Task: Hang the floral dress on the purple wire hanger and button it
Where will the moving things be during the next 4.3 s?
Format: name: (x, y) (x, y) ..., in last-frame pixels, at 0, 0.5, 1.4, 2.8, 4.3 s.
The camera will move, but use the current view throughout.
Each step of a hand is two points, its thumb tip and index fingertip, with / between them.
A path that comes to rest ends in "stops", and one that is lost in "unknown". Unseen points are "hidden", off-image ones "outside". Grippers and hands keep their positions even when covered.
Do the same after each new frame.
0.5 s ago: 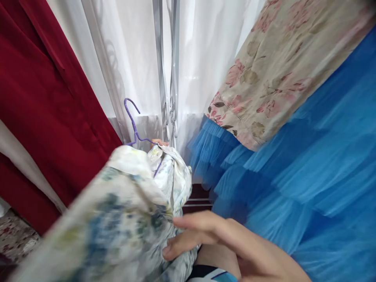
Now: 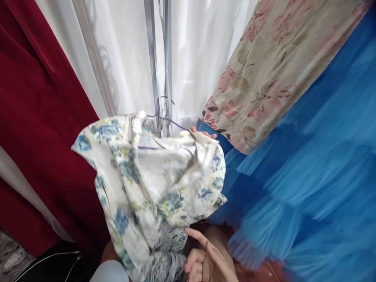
white and blue floral dress: hidden (155, 191) (161, 183) (158, 172) (197, 208)
right hand: (207, 239)/(185, 232) (174, 210)/(173, 207) (168, 172)/(170, 176) (169, 167)/(175, 171) (212, 166)/(209, 166)

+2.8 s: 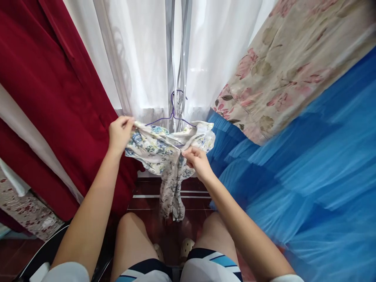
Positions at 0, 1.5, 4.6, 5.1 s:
white and blue floral dress: (170, 157) (207, 191) (173, 170) (177, 174)
purple wire hanger: (174, 121) (174, 121) (196, 106) (186, 120)
left hand: (134, 120)/(136, 122) (184, 192)/(180, 200) (132, 155)/(150, 150) (152, 179)/(149, 174)
right hand: (181, 152)/(187, 157) (224, 153)/(221, 153) (213, 142)/(218, 124) (206, 164)/(207, 150)

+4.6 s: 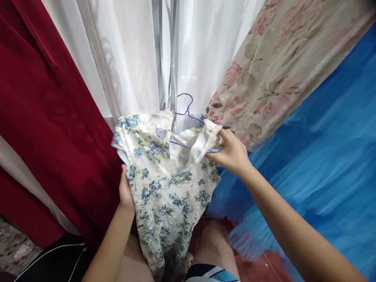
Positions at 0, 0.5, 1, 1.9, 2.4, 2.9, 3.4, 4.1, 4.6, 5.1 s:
white and blue floral dress: (166, 184) (171, 186) (162, 184) (172, 178) (177, 179) (180, 177) (196, 173) (183, 223) (174, 206) (171, 180)
purple wire hanger: (187, 119) (178, 134) stops
left hand: (121, 170)/(142, 163) (144, 194)/(141, 187) (138, 201)/(132, 194) (178, 219)/(183, 213) (179, 143)/(179, 145) (137, 160)/(138, 161) (187, 171)/(187, 174) (183, 192)/(188, 188) (136, 186)/(133, 190) (147, 145)/(146, 147)
right hand: (206, 152)/(210, 134) (201, 176)/(201, 161) (168, 199)/(171, 209) (187, 139)/(185, 144) (181, 148)/(182, 155) (191, 178)/(191, 183) (193, 177)/(191, 167) (189, 200)/(184, 196) (202, 160)/(199, 157) (198, 161)/(193, 161)

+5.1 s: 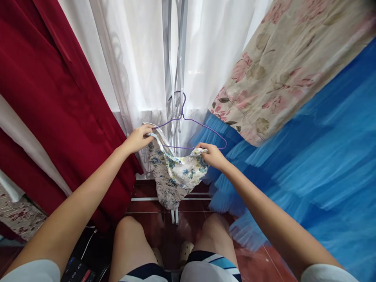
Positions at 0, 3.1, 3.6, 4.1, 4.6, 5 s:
white and blue floral dress: (175, 171) hidden (166, 181) (161, 175) (159, 176) (176, 169)
purple wire hanger: (183, 126) hidden (173, 127) stops
right hand: (202, 153)/(197, 154) (193, 234)/(184, 236) (185, 188)/(185, 192) (177, 194)/(176, 202) (173, 199)/(174, 208) (170, 202)/(173, 212)

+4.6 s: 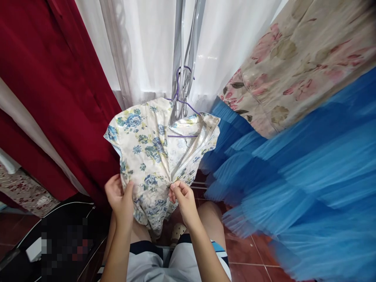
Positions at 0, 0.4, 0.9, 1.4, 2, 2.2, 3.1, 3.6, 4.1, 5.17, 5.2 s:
white and blue floral dress: (159, 161) (178, 154) (174, 151) (173, 156) (171, 152) (178, 169) (195, 167) (179, 148) (176, 151) (185, 148) (185, 148)
purple wire hanger: (180, 107) (180, 107) (180, 107) (180, 107) (180, 107) (180, 107) (180, 107) (180, 107) (180, 107) (170, 90) (168, 90)
left hand: (133, 183)/(121, 176) (171, 191)/(173, 192) (178, 196)/(178, 201) (175, 123)/(179, 119) (128, 131)/(129, 134) (154, 146)/(155, 150) (163, 163)/(162, 164) (138, 119)/(139, 120) (139, 106)/(140, 110) (153, 105)/(155, 104) (152, 105)/(154, 104)
right hand: (172, 184)/(172, 193) (169, 187)/(171, 197) (179, 113)/(180, 123) (179, 118)/(182, 126) (180, 150)/(186, 157) (183, 168)/(188, 172) (211, 112)/(213, 116) (199, 116)/(198, 115) (217, 114)/(214, 118) (217, 89)/(219, 101) (217, 87)/(217, 101)

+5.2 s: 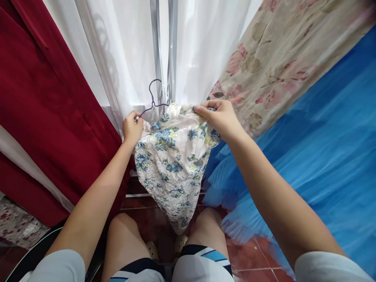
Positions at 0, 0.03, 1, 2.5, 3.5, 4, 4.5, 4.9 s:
white and blue floral dress: (173, 161) (173, 161) (163, 173) (163, 169) (180, 162) (170, 167) (170, 169) (173, 164)
purple wire hanger: (154, 107) (152, 107) (179, 108) (172, 121) stops
left hand: (140, 121)/(143, 120) (139, 121)/(142, 120) (115, 147)/(134, 143) (143, 208)/(149, 203) (172, 201)/(175, 205) (171, 191)/(175, 184) (171, 135)/(171, 139) (170, 137)/(171, 141)
right hand: (193, 107)/(197, 117) (192, 106)/(195, 117) (207, 139)/(210, 116) (165, 181)/(167, 184) (175, 185)/(181, 191) (176, 134)/(181, 141) (174, 141)/(178, 148) (171, 145)/(179, 151)

